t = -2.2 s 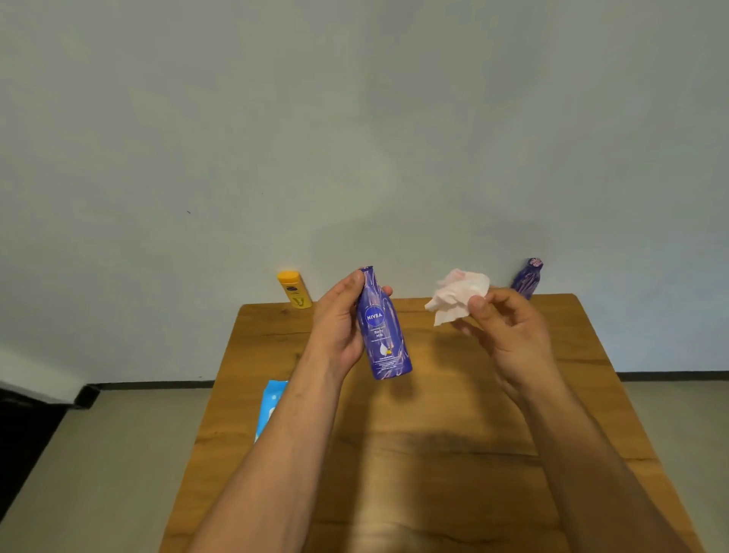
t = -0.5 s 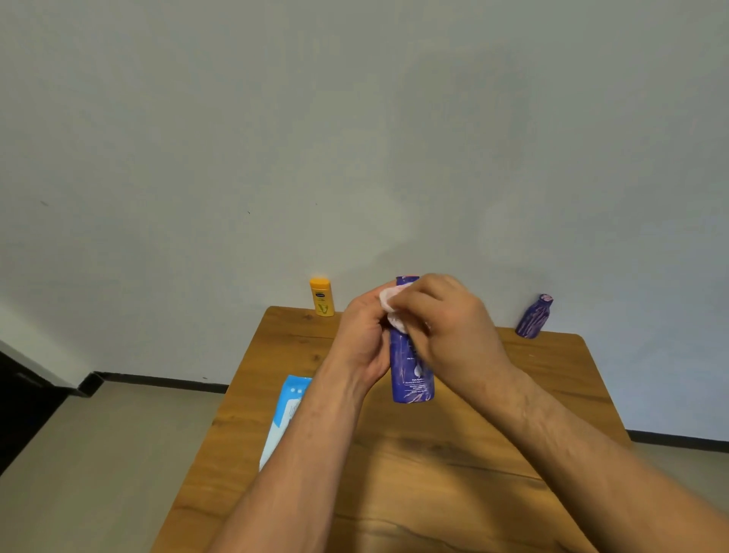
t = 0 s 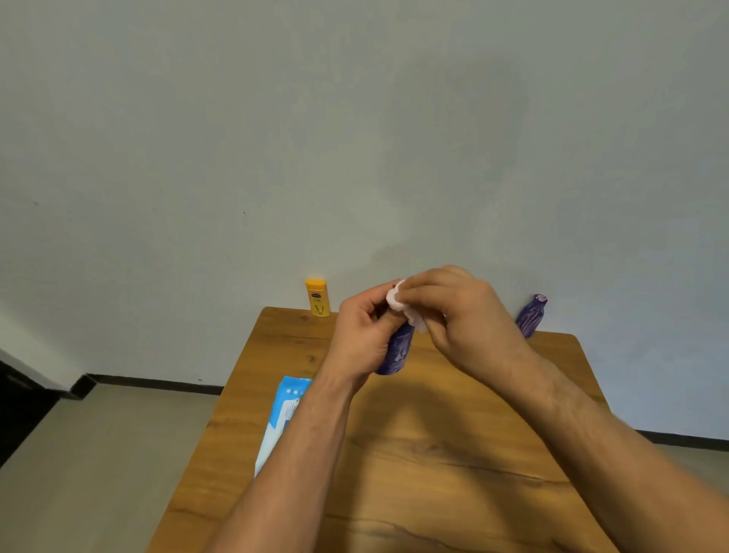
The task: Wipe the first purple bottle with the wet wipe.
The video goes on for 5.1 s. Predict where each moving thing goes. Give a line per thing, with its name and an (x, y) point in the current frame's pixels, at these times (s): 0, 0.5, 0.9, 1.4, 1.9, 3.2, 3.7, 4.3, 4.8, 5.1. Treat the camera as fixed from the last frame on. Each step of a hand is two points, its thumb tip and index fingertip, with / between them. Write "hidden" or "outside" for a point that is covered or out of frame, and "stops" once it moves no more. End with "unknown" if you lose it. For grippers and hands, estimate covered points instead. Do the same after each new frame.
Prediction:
purple Nivea lotion bottle: (399, 336) (399, 333) (405, 344) (408, 337) (399, 342) (385, 356) (397, 350) (379, 357) stops
pink-stained white wet wipe: (404, 304) (413, 329) (420, 317) (439, 296) (397, 284) (388, 322) (386, 303) (376, 322) (374, 307) (377, 322)
left hand: (406, 307)/(413, 288) (410, 319)/(423, 315) (410, 320)/(428, 315) (414, 314)/(422, 289) (382, 288)/(402, 279) (377, 305)/(391, 295) (387, 297)/(394, 292) (377, 290)/(384, 298) (376, 285)/(389, 293) (380, 293)/(392, 301)
right hand: (405, 304)/(391, 298) (405, 309)/(398, 309) (419, 312)/(411, 300) (448, 287)/(433, 286) (407, 293)/(399, 276) (393, 354)/(374, 345) (405, 303)/(390, 298) (377, 338)/(367, 336) (379, 327)/(368, 315) (380, 345)/(365, 340)

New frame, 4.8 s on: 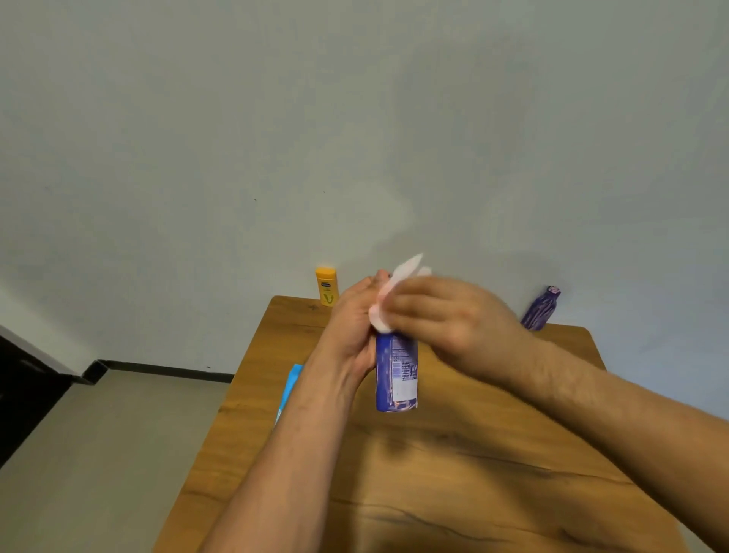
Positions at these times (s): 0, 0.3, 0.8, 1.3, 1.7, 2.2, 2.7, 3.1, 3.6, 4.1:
purple Nivea lotion bottle: (396, 347) (396, 351) (395, 348) (391, 348) (380, 345) (392, 341) (395, 340) (376, 311) (391, 311) (405, 331)
pink-stained white wet wipe: (392, 294) (395, 310) (395, 290) (391, 298) (382, 328) (386, 308) (413, 281) (383, 299) (405, 283) (386, 280)
left hand: (393, 273)/(406, 281) (398, 281)/(409, 289) (387, 278)/(402, 291) (385, 282)/(397, 291) (367, 274)/(390, 281) (379, 269)/(399, 275) (399, 293)/(399, 282) (412, 307)/(405, 287) (419, 307)/(403, 285) (375, 275)/(399, 273)
right hand: (397, 315)/(385, 303) (399, 333)/(382, 328) (409, 306)/(387, 304) (414, 306)/(389, 304) (401, 343)/(380, 340) (388, 320)/(376, 317) (429, 260)/(416, 250) (406, 303)/(386, 300) (418, 291)/(402, 289) (395, 294)/(384, 284)

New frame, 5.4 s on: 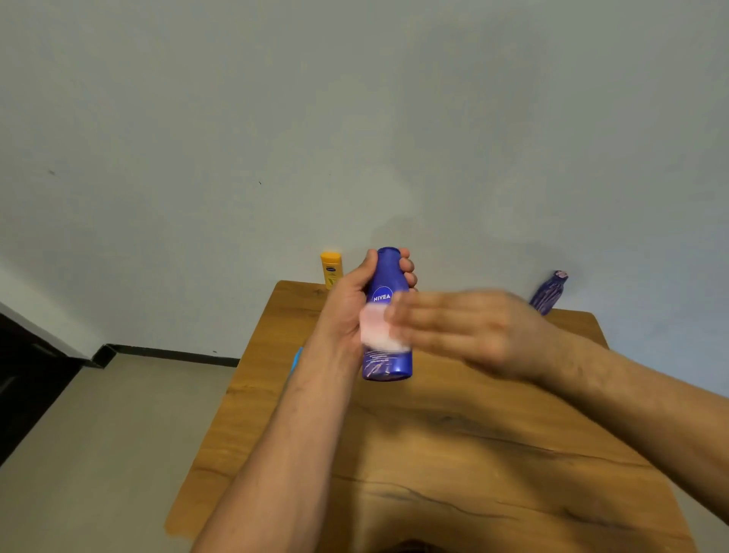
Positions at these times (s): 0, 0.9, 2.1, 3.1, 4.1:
pink-stained white wet wipe: (383, 327) (399, 285) (383, 306) (390, 301) (379, 323)
left hand: (383, 252)/(412, 260) (391, 246)/(415, 268) (394, 251)/(407, 274) (398, 246)/(419, 269) (396, 257)/(417, 261)
right hand: (425, 325)/(397, 313) (432, 294)/(403, 285) (404, 320)/(378, 318) (409, 315)/(381, 305) (398, 336)/(378, 330)

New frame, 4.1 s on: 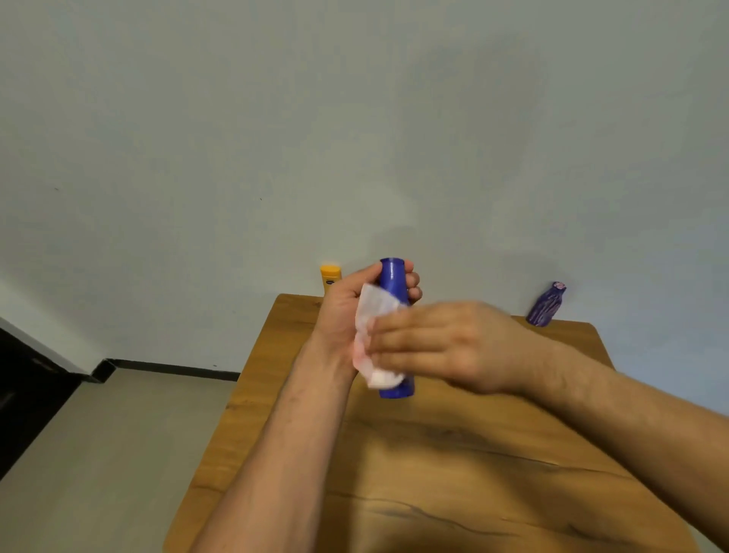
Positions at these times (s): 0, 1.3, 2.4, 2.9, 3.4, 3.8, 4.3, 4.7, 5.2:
purple Nivea lotion bottle: (394, 330) (415, 339) (403, 344) (399, 339) (395, 338) (399, 340) (383, 340) (397, 346) (403, 339)
pink-stained white wet wipe: (377, 337) (401, 279) (391, 295) (372, 399) (386, 306) (394, 310) (373, 417) (393, 363) (390, 305)
left hand: (393, 271)/(414, 275) (384, 270)/(415, 270) (400, 273)/(427, 278) (390, 269)/(425, 280) (394, 258)/(418, 281) (400, 267)/(418, 282) (381, 279)/(403, 286) (396, 269)/(426, 288) (391, 254)/(432, 275)
right hand: (396, 350)/(376, 344) (419, 297)/(399, 277) (424, 294)/(392, 295) (394, 409)/(378, 415) (427, 303)/(384, 294) (451, 306)/(399, 299) (415, 400)/(374, 388) (424, 339)/(385, 340) (421, 291)/(393, 277)

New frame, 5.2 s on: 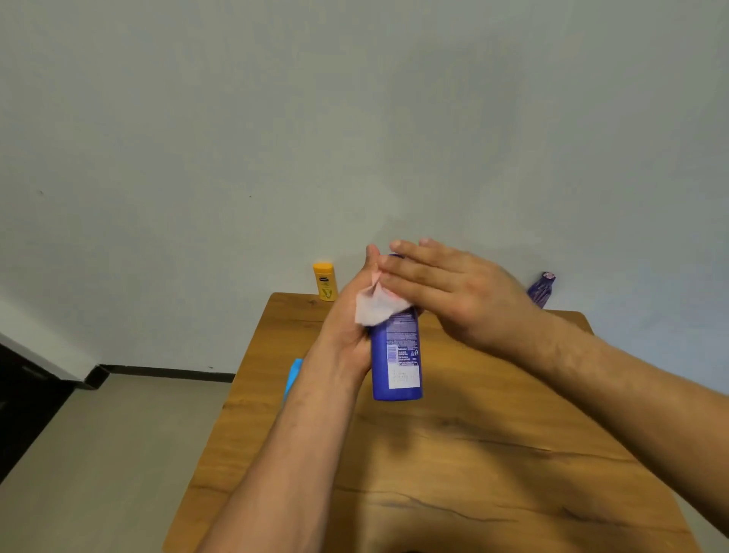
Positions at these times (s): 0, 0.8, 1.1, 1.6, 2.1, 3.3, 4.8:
purple Nivea lotion bottle: (395, 330) (392, 326) (394, 314) (388, 311) (395, 310) (376, 306) (358, 288)
pink-stained white wet wipe: (382, 296) (390, 299) (387, 291) (388, 321) (382, 337) (363, 348) (371, 305)
left hand: (381, 247)/(422, 266) (399, 250)/(413, 276) (396, 257)/(411, 269) (393, 255)/(410, 277) (387, 269)/(412, 269) (359, 267)/(394, 269) (343, 284)/(354, 276)
right hand: (411, 282)/(383, 269) (408, 303)/(384, 287) (409, 282)/(389, 269) (401, 340)/(373, 326) (400, 348)/(375, 338) (399, 356)/(371, 353) (387, 319)/(368, 314)

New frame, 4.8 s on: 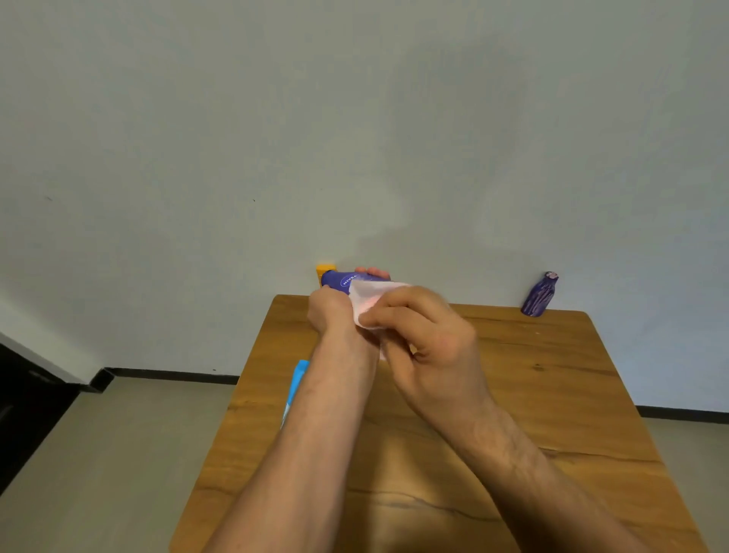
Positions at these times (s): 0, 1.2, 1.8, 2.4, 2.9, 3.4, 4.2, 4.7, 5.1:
purple Nivea lotion bottle: (362, 288) (370, 301) (386, 298) (403, 309) (402, 308) (402, 304) (416, 318) (392, 314) (394, 308)
pink-stained white wet wipe: (375, 306) (354, 331) (367, 330) (398, 250) (390, 290) (417, 230) (402, 303) (390, 360) (387, 359)
left hand: (347, 285)/(358, 277) (367, 264)/(392, 257) (383, 267)/(414, 268) (406, 271)/(423, 268) (408, 271)/(418, 261) (402, 272)/(405, 263) (409, 292)/(423, 280) (380, 281)/(417, 295) (379, 277)/(417, 300)
right hand: (391, 319)/(372, 314) (380, 350)/(350, 353) (389, 345)/(358, 347) (431, 254)/(399, 246) (414, 314)/(383, 317) (442, 212)/(428, 224) (420, 293)/(402, 281) (403, 370)/(377, 369) (398, 377)/(370, 373)

